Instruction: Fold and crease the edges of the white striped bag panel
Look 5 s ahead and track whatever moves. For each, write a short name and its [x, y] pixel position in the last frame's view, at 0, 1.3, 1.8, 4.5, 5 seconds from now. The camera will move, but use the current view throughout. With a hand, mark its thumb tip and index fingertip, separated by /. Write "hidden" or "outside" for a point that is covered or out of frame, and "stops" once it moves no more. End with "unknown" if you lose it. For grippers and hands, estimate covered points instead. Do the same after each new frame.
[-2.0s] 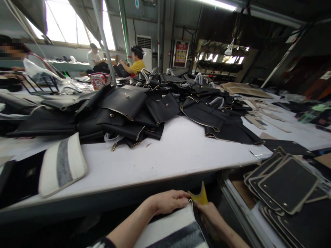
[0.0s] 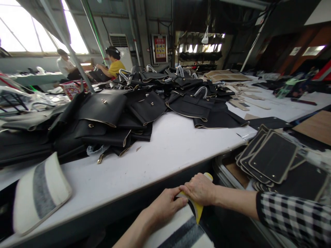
yellow forked creasing tool: [198, 200] [202, 206] [196, 207] [102, 243] outside
black bag with white striped panel: [180, 231] [164, 243] [165, 241] outside outside
left hand: [187, 201]/[190, 200] [183, 199]/[184, 193] [182, 197]/[182, 196] outside outside
right hand: [183, 188]/[187, 193] [193, 185]/[201, 203] [187, 186]/[192, 199] outside/[96, 245] outside

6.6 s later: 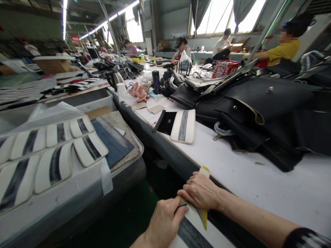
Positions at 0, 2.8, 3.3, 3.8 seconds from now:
yellow forked creasing tool: [202, 200] hidden hidden outside
black bag with white striped panel: [197, 236] outside outside outside

